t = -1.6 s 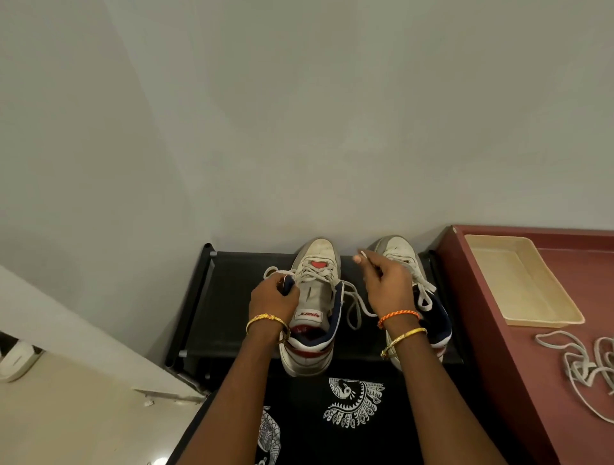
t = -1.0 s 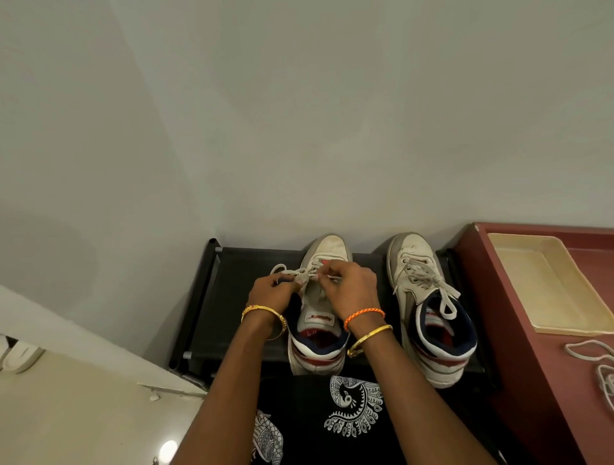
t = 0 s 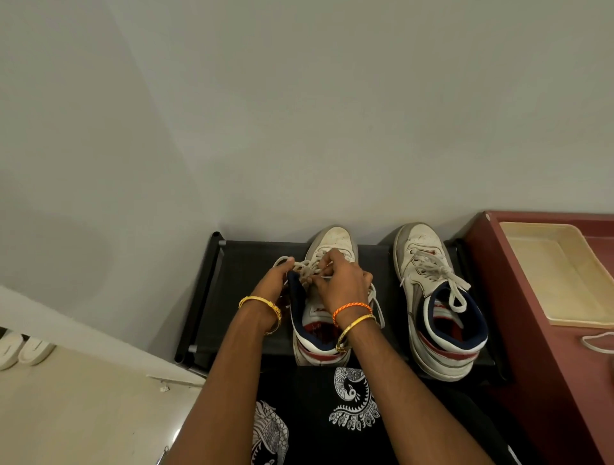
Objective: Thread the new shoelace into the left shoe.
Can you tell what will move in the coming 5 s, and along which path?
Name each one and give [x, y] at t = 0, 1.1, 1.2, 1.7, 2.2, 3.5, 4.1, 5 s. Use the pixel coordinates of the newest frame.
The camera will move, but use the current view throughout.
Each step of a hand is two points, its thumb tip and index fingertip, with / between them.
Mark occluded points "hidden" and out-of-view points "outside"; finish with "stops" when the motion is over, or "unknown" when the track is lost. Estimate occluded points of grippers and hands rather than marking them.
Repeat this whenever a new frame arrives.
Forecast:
white shoelace: [307, 268] [321, 271] [321, 270] [291, 271] [316, 271] [315, 265] [316, 261] [336, 262]
left hand: [299, 264]/[306, 278] [296, 274]/[301, 273] [291, 273]/[297, 276] [193, 267]/[202, 262] [293, 272]/[300, 274] [286, 236]/[289, 226] [237, 238]/[242, 228] [327, 250]/[327, 251]
right hand: [314, 271]/[317, 263] [345, 285]/[361, 282] [345, 287]/[358, 282] [348, 288]/[360, 288] [351, 290]/[357, 290] [345, 269]/[352, 263] [389, 239]/[385, 235] [362, 252]/[357, 245]

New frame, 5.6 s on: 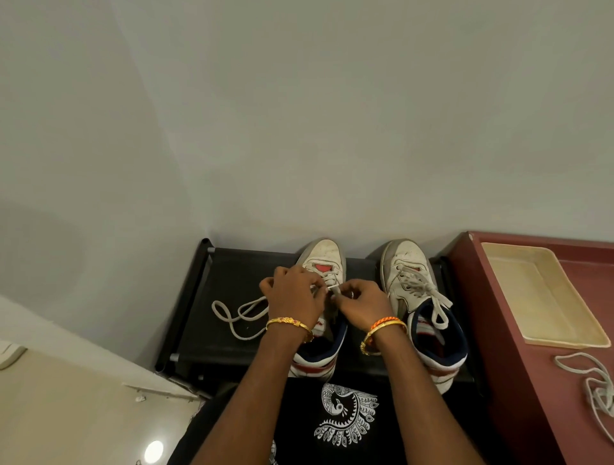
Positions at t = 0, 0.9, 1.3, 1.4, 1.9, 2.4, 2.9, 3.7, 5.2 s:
white shoelace: [324, 280] [262, 308] [261, 306] [264, 306] [316, 288] [314, 287] [311, 288] [311, 283] [314, 283]
left hand: [323, 281]/[323, 277] [334, 288]/[332, 284] [340, 288]/[337, 284] [341, 289]/[338, 283] [353, 330]/[342, 309] [350, 325]/[341, 314] [345, 325]/[338, 320] [344, 321]/[336, 320] [280, 280]/[281, 292]
right hand: [332, 292]/[334, 293] [358, 301]/[349, 303] [350, 288]/[346, 294] [351, 288]/[345, 293] [383, 261]/[378, 261] [364, 259]/[358, 261] [360, 279]/[352, 288] [341, 287]/[346, 307] [336, 287]/[341, 304]

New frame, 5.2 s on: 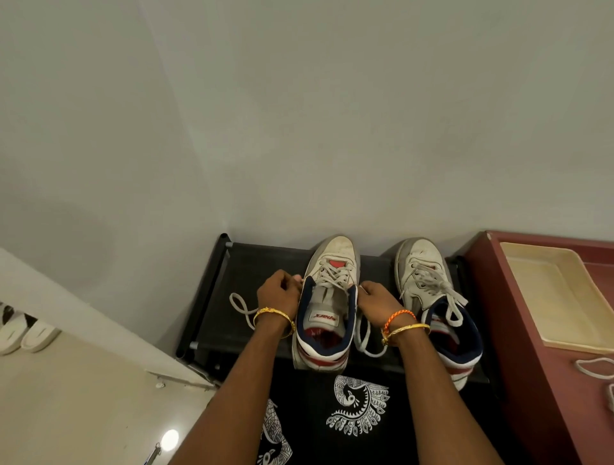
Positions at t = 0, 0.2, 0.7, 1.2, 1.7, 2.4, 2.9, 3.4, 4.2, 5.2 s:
white shoelace: [328, 278] [327, 277] [334, 278] [325, 276] [325, 275] [322, 273] [319, 272] [297, 278] [322, 277] [316, 278]
left hand: [295, 274]/[296, 286] [291, 275]/[291, 284] [325, 289]/[316, 283] [310, 283]/[310, 283] [308, 287]/[312, 284] [308, 280]/[312, 281] [298, 277]/[306, 285] [248, 257]/[253, 254] [293, 272]/[297, 274] [288, 269]/[296, 274]
right hand: [350, 283]/[354, 299] [352, 283]/[356, 297] [420, 259]/[394, 266] [334, 277]/[331, 275] [328, 281]/[329, 276] [324, 278]/[329, 271] [319, 280]/[317, 275] [333, 290]/[350, 261] [338, 300]/[353, 289] [342, 307]/[353, 301]

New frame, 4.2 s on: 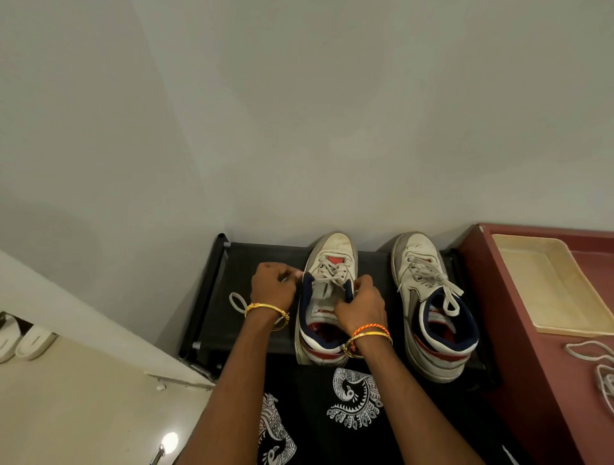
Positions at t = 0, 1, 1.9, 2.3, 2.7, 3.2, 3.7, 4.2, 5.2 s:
white shoelace: [321, 273] [316, 274] [318, 275] [296, 279] [354, 279] [299, 274] [300, 282] [334, 274] [277, 313]
left hand: [293, 270]/[297, 272] [289, 266]/[296, 271] [297, 284]/[302, 289] [273, 258]/[274, 253] [347, 253]/[346, 261] [241, 254]/[246, 246] [227, 268]/[212, 257] [330, 270]/[330, 268] [342, 278]/[339, 275]
right hand: [338, 296]/[352, 284] [343, 302]/[353, 296] [345, 310]/[353, 298] [334, 299]/[349, 294] [334, 274]/[324, 254] [383, 271]/[380, 268] [392, 275]/[386, 265] [345, 286]/[349, 280] [363, 295]/[352, 287]

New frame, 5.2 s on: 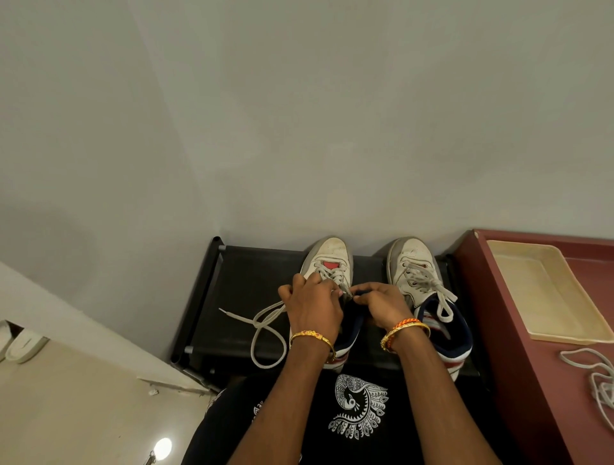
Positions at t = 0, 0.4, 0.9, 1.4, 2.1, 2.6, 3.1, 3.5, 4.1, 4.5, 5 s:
white shoelace: [271, 318] [271, 316] [325, 281] [311, 292] [296, 298] [337, 298] [325, 281] [326, 280] [326, 280] [329, 279] [319, 274]
left hand: [336, 283]/[333, 280] [339, 283]/[337, 280] [329, 288]/[327, 274] [363, 313]/[350, 306] [352, 314]/[340, 303] [347, 313]/[337, 302] [285, 282]/[289, 279] [298, 290]/[300, 296] [300, 280]/[293, 275] [301, 282]/[302, 286] [298, 288]/[302, 290]
right hand: [357, 301]/[346, 292] [354, 286]/[347, 291] [408, 273]/[404, 270] [385, 269]/[379, 265] [359, 296]/[354, 299] [426, 245]/[435, 257] [366, 291]/[359, 281] [354, 295]/[350, 298] [386, 280]/[382, 285] [369, 270]/[357, 260] [328, 280]/[327, 255]

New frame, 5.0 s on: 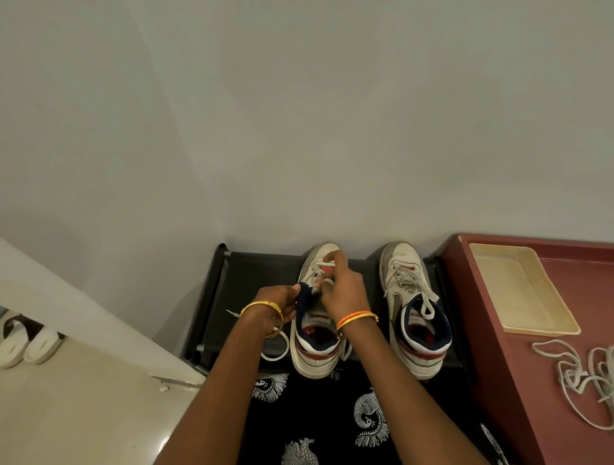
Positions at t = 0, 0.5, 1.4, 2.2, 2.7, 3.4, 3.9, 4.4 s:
white shoelace: [317, 278] [313, 278] [293, 289] [297, 292] [289, 293] [293, 294] [290, 291] [303, 273]
left hand: [299, 290]/[302, 292] [299, 288]/[303, 289] [242, 176]/[248, 173] [285, 267]/[292, 271] [274, 236]/[279, 243] [292, 301]/[288, 295] [296, 246]/[303, 259] [325, 206]/[333, 217]
right hand: [325, 283]/[324, 261] [315, 289]/[325, 267] [293, 320]/[302, 327] [293, 321]/[302, 327] [292, 322]/[301, 331] [292, 321]/[302, 331] [304, 310]/[304, 318] [314, 226]/[314, 220]

